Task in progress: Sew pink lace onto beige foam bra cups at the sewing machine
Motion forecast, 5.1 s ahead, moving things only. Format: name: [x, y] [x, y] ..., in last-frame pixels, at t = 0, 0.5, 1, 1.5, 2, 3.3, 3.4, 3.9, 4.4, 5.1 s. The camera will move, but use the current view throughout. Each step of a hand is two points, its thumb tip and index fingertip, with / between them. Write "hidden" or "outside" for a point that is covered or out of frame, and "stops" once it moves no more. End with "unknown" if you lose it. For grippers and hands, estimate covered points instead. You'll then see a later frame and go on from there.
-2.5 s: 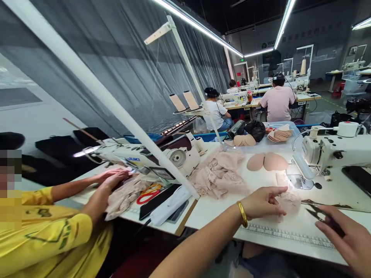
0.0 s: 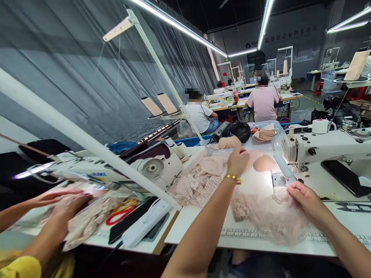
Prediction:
pink lace piece: [281, 219] [288, 221] [262, 174] [257, 181] [255, 181] [263, 175] [263, 174] [262, 174] [259, 172] [280, 211]
beige foam bra cup: [248, 161] [276, 225] [265, 181] [273, 183] [272, 180] [280, 189] [281, 188] [280, 189] [272, 175] [282, 220]
left hand: [250, 157]/[251, 157] [280, 211]/[278, 192] [259, 190]/[259, 193] [277, 190]/[274, 195] [281, 190]/[277, 194] [285, 187]/[280, 188] [285, 186]/[281, 187] [283, 188]/[282, 188] [275, 178]/[279, 178] [279, 205]/[280, 196]
right hand: [288, 186]/[289, 197] [289, 200]/[291, 205] [287, 195]/[280, 198] [296, 193]/[283, 193] [296, 192]/[287, 193] [295, 188]/[294, 194] [295, 188]/[295, 194] [298, 191]/[291, 193] [297, 189]/[291, 190] [297, 237]/[291, 220]

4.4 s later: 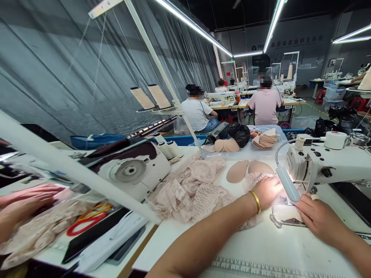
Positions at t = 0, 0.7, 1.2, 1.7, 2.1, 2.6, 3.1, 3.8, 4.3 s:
pink lace piece: [258, 183] [282, 243] [291, 257] [292, 257] [299, 258] [294, 266] [301, 246] [307, 243] [303, 238]
beige foam bra cup: [272, 190] [287, 257] [296, 264] [297, 263] [304, 264] [296, 262] [299, 240] [305, 236] [301, 233]
left hand: [276, 193]/[279, 192] [283, 237]/[283, 221] [283, 247]/[286, 234] [283, 233]/[284, 223] [297, 239]/[296, 232] outside [279, 244]/[287, 244] [290, 246]/[295, 239] [289, 237]/[287, 234]
right hand: [301, 210]/[293, 209] outside/[295, 254] [319, 272]/[307, 232] [313, 260]/[309, 225] [312, 262]/[315, 228] [307, 242]/[300, 244] [304, 216]/[294, 220] [305, 209]/[292, 208] [304, 208]/[289, 203]

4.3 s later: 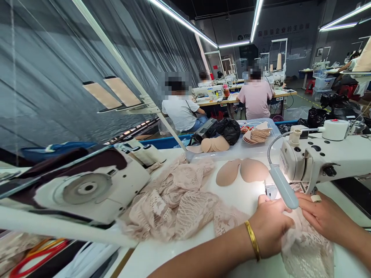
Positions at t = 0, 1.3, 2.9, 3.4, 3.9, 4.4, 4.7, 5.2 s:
pink lace piece: [304, 241] [288, 215] [288, 213] [288, 208] [286, 208] [286, 208] [285, 208] [279, 199]
beige foam bra cup: [301, 236] [288, 213] [283, 217] [285, 211] [282, 208] [282, 209] [282, 208] [281, 203]
left hand: [290, 242]/[287, 238] [274, 209]/[278, 209] unknown
right hand: [303, 206]/[287, 203] [307, 201]/[299, 199] [300, 208]/[294, 209] [300, 204]/[298, 208] [303, 203]/[297, 200] [304, 200]/[297, 196] [305, 201]/[299, 198] [304, 205]/[298, 201]

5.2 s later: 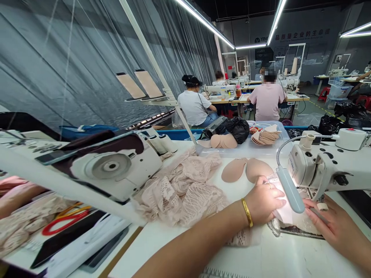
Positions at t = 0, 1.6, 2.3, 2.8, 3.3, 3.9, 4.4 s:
pink lace piece: [282, 202] [270, 178] stops
pink lace piece: [241, 238] [236, 237] outside outside outside outside outside
beige foam bra cup: [284, 207] [279, 185] stops
beige foam bra cup: [234, 170] [234, 170] [234, 170] [234, 170] [237, 170] outside [271, 242]
left hand: [274, 211]/[280, 211] [239, 217]/[244, 203] outside [252, 269]/[252, 256] [243, 168]/[241, 167] [262, 276]/[251, 243] [263, 254]/[252, 240]
right hand: [308, 212]/[301, 208] [303, 220]/[297, 212] [300, 247]/[289, 234] [260, 246]/[267, 262] unknown

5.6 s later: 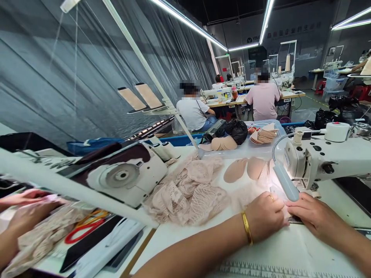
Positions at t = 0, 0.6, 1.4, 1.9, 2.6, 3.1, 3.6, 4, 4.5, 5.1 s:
pink lace piece: [250, 196] [248, 197] [248, 198] [258, 189] [261, 184] [255, 207] [274, 247] [281, 259] [284, 261] [285, 256]
beige foam bra cup: [274, 202] [272, 200] [273, 199] [282, 204] [279, 199] [261, 214] [274, 271] outside outside outside
left hand: [289, 224]/[276, 219] [288, 217]/[279, 217] [291, 217]/[287, 214] unknown
right hand: [298, 213]/[286, 214] [303, 219]/[292, 222] [306, 216]/[292, 215] [301, 207]/[297, 212] [302, 202]/[302, 211] [280, 214]/[278, 202] [295, 263]/[296, 226] [305, 237]/[301, 211] [300, 254]/[300, 216] [301, 249]/[301, 214]

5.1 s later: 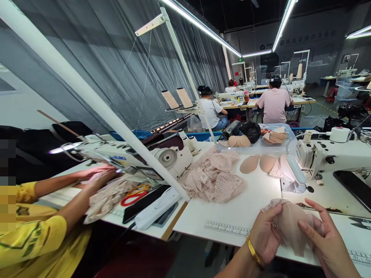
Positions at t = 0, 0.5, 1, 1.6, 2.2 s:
pink lace piece: [291, 222] [291, 215] [294, 212] [296, 214] [296, 214]
beige foam bra cup: [294, 226] [295, 219] [294, 205] [293, 201] [293, 201]
left hand: [284, 204]/[287, 204] [290, 208]/[294, 205] [295, 226]/[287, 221] [289, 214]/[286, 212] [289, 211]/[287, 211]
right hand: [303, 217]/[305, 199] [302, 229]/[305, 200] unknown

